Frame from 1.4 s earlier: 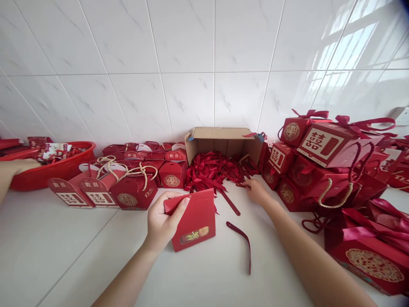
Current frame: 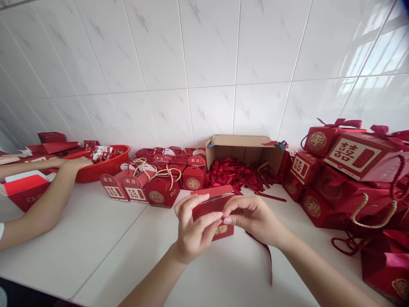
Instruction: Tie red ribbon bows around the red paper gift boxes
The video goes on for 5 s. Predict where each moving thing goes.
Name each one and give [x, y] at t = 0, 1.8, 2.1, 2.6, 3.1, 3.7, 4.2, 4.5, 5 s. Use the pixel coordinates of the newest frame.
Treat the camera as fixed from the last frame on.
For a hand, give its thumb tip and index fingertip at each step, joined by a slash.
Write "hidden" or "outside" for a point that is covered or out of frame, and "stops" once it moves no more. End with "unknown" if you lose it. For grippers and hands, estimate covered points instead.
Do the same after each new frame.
red paper gift box with window: [213, 211] [215, 212] [215, 214] [217, 216] [218, 219] [218, 215] [218, 216] [217, 218] [227, 234]
red handle strap: [271, 197] [271, 197] [271, 197] [271, 197] [271, 197] [271, 197] [265, 184] [262, 182] [251, 218]
left hand: [213, 215]/[220, 215] [204, 202]/[190, 184] [203, 198]/[193, 184] [205, 205]/[208, 201] [208, 199]/[207, 196] [210, 199]/[208, 202] [211, 200]/[209, 202] [210, 200]/[208, 203] [218, 220]/[219, 221]

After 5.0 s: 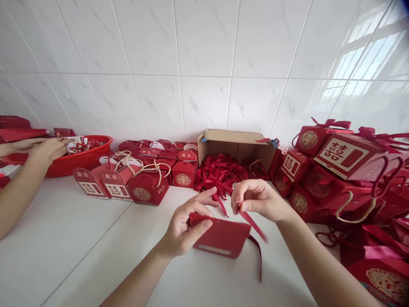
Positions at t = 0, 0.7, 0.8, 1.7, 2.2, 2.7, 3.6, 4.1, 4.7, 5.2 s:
red paper gift box with window: [220, 236] [223, 252] [223, 251] [203, 289] [203, 288] [204, 287] outside outside [223, 305] outside
red handle strap: [252, 223] hidden hidden [205, 260] [200, 272] [211, 233] hidden hidden hidden hidden
left hand: [210, 221]/[212, 222] [215, 230]/[217, 228] [216, 229]/[217, 228] [199, 241]/[200, 242] unknown
right hand: [239, 209]/[240, 204] [225, 207]/[226, 206] [225, 205]/[226, 204] [215, 261]/[212, 263] [206, 267]/[204, 274] [216, 260]/[206, 283] [226, 279]/[215, 293] [228, 287]/[223, 304] [236, 256]/[222, 283] [227, 285]/[217, 299]

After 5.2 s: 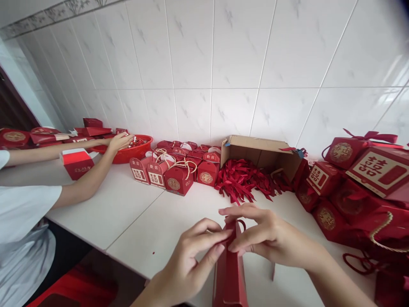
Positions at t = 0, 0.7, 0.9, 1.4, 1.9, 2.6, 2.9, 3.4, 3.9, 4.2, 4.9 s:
red paper gift box with window: [229, 271] [229, 276] [235, 275] [234, 277] [236, 276] [235, 277] stops
red handle strap: [242, 224] [255, 234] [254, 235] [253, 233] [254, 233] [249, 227] [261, 240] [264, 241] [250, 233] stops
left hand: [221, 244]/[236, 234] [224, 245]/[235, 238] [230, 256]/[244, 245] [235, 255]/[239, 253] [236, 262]/[250, 256] [234, 255]/[240, 256] [231, 254]/[241, 256] [230, 255]/[240, 255] [230, 255]/[239, 258] [231, 248]/[235, 254] [236, 254]/[241, 261]
right hand: [241, 249]/[232, 258] [250, 253]/[239, 264] [252, 253]/[241, 267] [253, 252]/[241, 266] [253, 251]/[245, 267] [246, 255]/[243, 251] [244, 262]/[236, 240] [243, 270]/[238, 253] [246, 267]/[243, 261] [245, 265]/[242, 259] [246, 266]/[243, 264]

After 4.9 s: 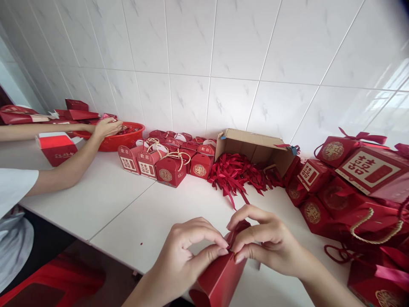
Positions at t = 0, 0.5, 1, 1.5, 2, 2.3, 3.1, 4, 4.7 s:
red paper gift box with window: [222, 273] [227, 274] [226, 258] [239, 218] [237, 222] [237, 235] [239, 237] [238, 234] [230, 194]
red handle strap: [242, 227] [250, 234] [247, 224] [259, 201] [258, 209] [252, 217] [254, 232] [259, 232] [254, 196]
left hand: [225, 247]/[230, 254] [214, 268]/[221, 241] [220, 223]/[226, 224] [240, 203]/[240, 198] [236, 211]/[232, 207] [235, 223]/[229, 216] [237, 224]/[231, 217] [237, 215]/[231, 211] [228, 191]/[228, 190]
right hand: [236, 260]/[233, 257] [230, 256]/[234, 244] [229, 230]/[239, 223] [242, 198]/[254, 204] [252, 191]/[249, 197] [245, 219]/[234, 212] [244, 217]/[239, 213] [244, 208]/[240, 206] [260, 201]/[260, 196]

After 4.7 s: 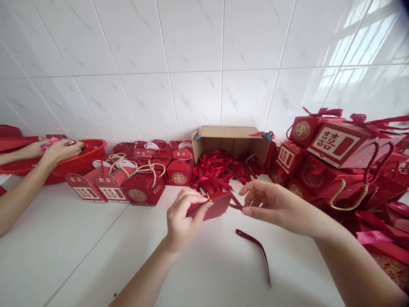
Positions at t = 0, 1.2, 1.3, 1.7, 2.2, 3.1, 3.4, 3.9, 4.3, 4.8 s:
red paper gift box with window: [211, 206] [216, 209] [215, 209] [216, 208] [217, 212] [219, 213] [222, 216] [219, 214] [216, 212] [243, 163]
red handle strap: [236, 202] [237, 215] [236, 215] [235, 214] [235, 217] [236, 227] [233, 221] [231, 211] [228, 213] [280, 168]
left hand: [209, 202]/[207, 203] [224, 222]/[224, 223] [223, 222]/[223, 222] [222, 222]/[223, 221] [222, 220]/[221, 219] [220, 218]/[225, 210] [219, 215]/[223, 216] [216, 210]/[218, 212] [214, 209]/[217, 212] [218, 217]/[208, 208]
right hand: [243, 208]/[243, 201] [234, 213]/[223, 209] [235, 214]/[222, 211] [237, 216]/[223, 218] [233, 216]/[222, 220] [234, 222]/[217, 226] [240, 221]/[224, 216] [232, 213]/[217, 210] [231, 209]/[216, 209] [267, 172]/[265, 172]

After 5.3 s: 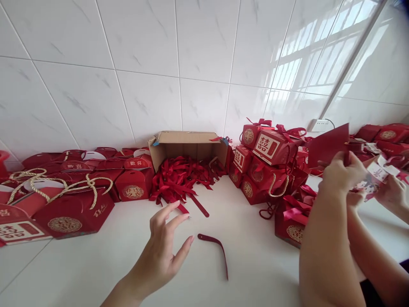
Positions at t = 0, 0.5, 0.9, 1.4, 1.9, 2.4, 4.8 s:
curved dark red handle strap: [220, 244] [220, 244] [220, 244] [220, 237] [196, 209] [209, 217] [221, 195]
red satin ribbon: [182, 208] [182, 208] [182, 208] [176, 223] [176, 222] [177, 222] [181, 218]
left hand: [185, 235]/[188, 217] [179, 226]/[182, 209] [173, 223]/[178, 208] [175, 226]/[181, 220] [174, 226]/[182, 219] [174, 227]/[182, 219] [170, 215]/[173, 211]
right hand: [340, 155]/[330, 157] [335, 149]/[335, 138] [222, 190]/[207, 190] [212, 239]/[213, 232] [198, 206]/[202, 205] [200, 213]/[201, 209] unknown

